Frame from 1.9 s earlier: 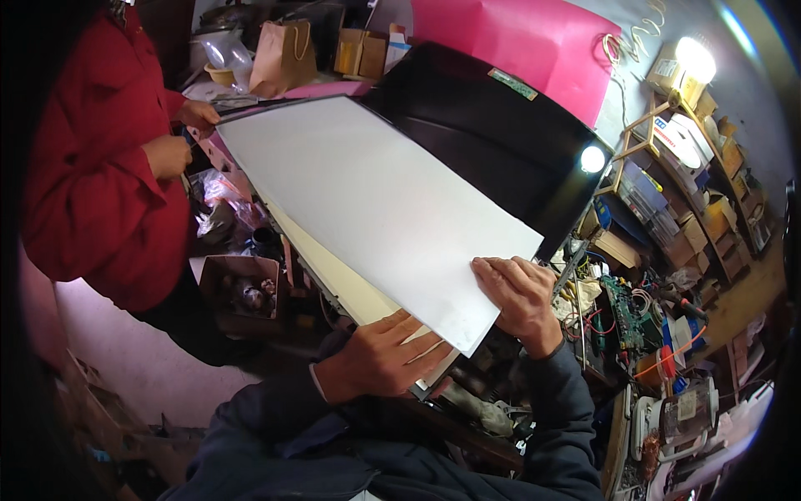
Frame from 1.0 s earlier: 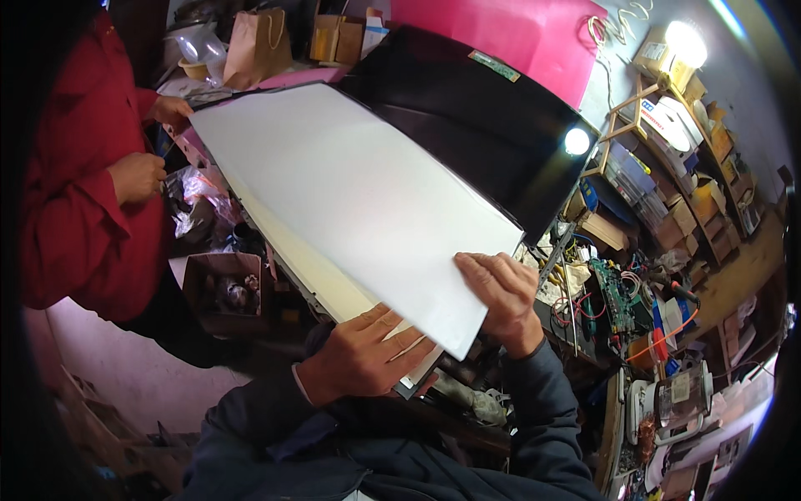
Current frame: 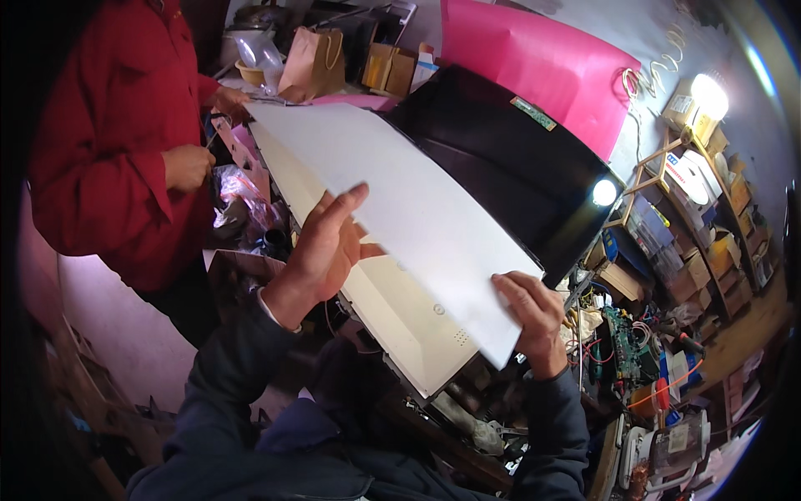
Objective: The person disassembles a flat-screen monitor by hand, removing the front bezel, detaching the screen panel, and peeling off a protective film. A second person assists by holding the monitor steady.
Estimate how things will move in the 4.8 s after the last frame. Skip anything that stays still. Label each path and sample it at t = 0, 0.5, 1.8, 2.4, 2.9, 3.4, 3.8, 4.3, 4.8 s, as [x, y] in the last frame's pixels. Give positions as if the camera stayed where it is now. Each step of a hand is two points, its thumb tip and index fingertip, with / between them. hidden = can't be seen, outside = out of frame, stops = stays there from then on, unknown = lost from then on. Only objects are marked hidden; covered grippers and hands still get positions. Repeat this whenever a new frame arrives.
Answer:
translucent glossy film sheet: [400, 213] [417, 246] [406, 198] [487, 145] [502, 171] [513, 135] [514, 133] [507, 149] [503, 154]
white matte diffuser sheet: hidden hidden [416, 283] [404, 243] [393, 234] [370, 203] [345, 163] hidden hidden
left hand: [360, 189]/[372, 172] [341, 205]/[360, 187] [348, 201]/[363, 180] [341, 236]/[348, 204] [319, 226]/[324, 185] [299, 205]/[302, 161] [251, 149]/[264, 117] [329, 260]/[337, 233] [342, 324]/[352, 285]
right hand: [499, 302]/[500, 273] [508, 335]/[518, 294] [530, 286]/[525, 257] [572, 214]/[569, 217] [588, 194]/[582, 203] [602, 174]/[596, 181] [601, 176]/[596, 184] [603, 176]/[595, 184] [599, 182]/[595, 193]

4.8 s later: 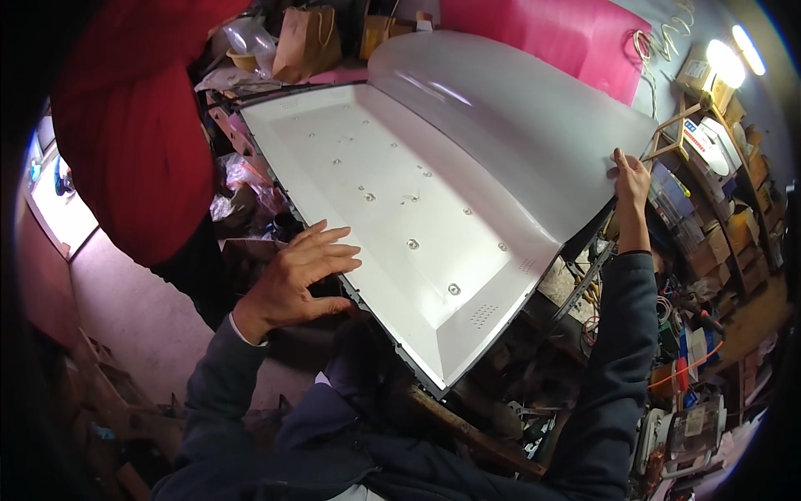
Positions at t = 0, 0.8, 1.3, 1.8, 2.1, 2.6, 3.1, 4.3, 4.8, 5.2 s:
translucent glossy film sheet: [513, 119] [491, 135] [480, 133] [457, 140] [456, 151] [422, 220] [415, 217] [414, 212] [415, 219] [423, 221]
left hand: [349, 308]/[357, 267] [359, 309]/[368, 288] [364, 323]/[366, 290] [364, 331]/[371, 288] [382, 329]/[388, 253] [412, 382]/[440, 356] [437, 364]/[461, 359] [443, 365]/[467, 360] [433, 368]/[455, 365] [432, 366]/[455, 361]
right hand: [616, 148]/[612, 159] [599, 180]/[604, 198] [592, 191]/[597, 219] [582, 187]/[585, 204] [571, 215]/[560, 208] [516, 271]/[509, 255] [503, 261]/[505, 249] [498, 260]/[497, 249] [562, 254]/[550, 243] [562, 241]/[568, 241]

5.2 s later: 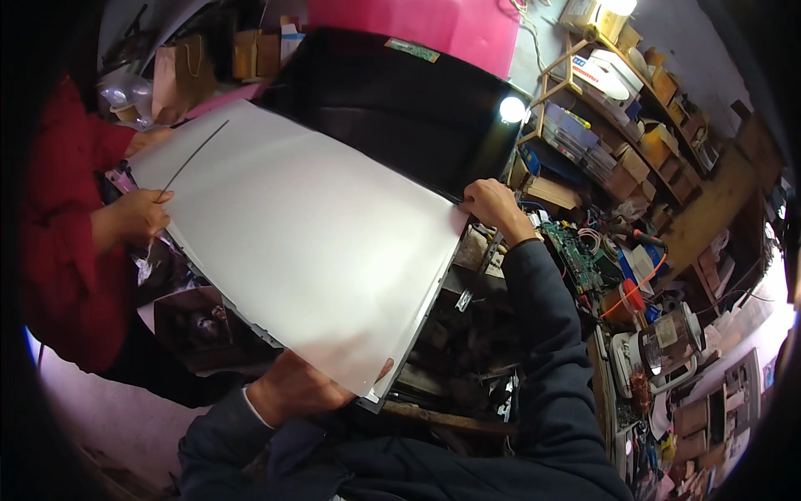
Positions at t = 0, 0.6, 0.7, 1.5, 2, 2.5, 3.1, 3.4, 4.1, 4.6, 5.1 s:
translucent glossy film sheet: [307, 232] [306, 236] [306, 236] [304, 232] [303, 229] [298, 234] [304, 232] [302, 228] [291, 225] [281, 232] [284, 237]
long thin black bezel strip: hidden [361, 150] [360, 151] [356, 144] [353, 113] [348, 144] [368, 96] [360, 98] [343, 113] [352, 98] [329, 119]
left hand: [363, 370]/[383, 359] [361, 368]/[379, 358] [363, 366]/[385, 355] [378, 363]/[408, 348] [376, 362]/[407, 349] [374, 362]/[402, 339] [361, 363]/[404, 349] [361, 374]/[402, 356] [376, 371]/[383, 358] [386, 376]/[409, 362] [413, 372]/[427, 353]
right hand: [464, 205]/[470, 204] [470, 197]/[475, 197] [467, 197]/[474, 199] [460, 187]/[463, 189] [467, 135]/[474, 136] [452, 193]/[454, 197] [483, 90]/[491, 88] [486, 93]/[494, 91] [479, 142]/[487, 144] [504, 112]/[506, 110] [460, 173]/[473, 167]

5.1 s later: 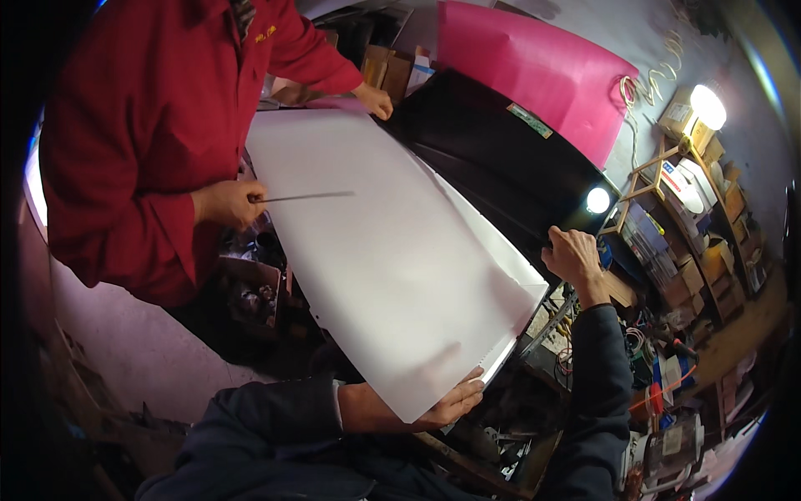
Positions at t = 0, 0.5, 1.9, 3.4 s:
translucent glossy film sheet: [388, 253] [400, 261] [386, 254] [374, 148]
long thin black bezel strip: [444, 160] [443, 170] [498, 101] [521, 69]
left hand: [458, 408]/[475, 396] [454, 401]/[482, 388] [430, 402]/[464, 366] [283, 121]/[298, 89]
right hand: [546, 248]/[558, 245] [493, 205]/[503, 208] [545, 221]/[558, 206] [486, 257]/[494, 234]

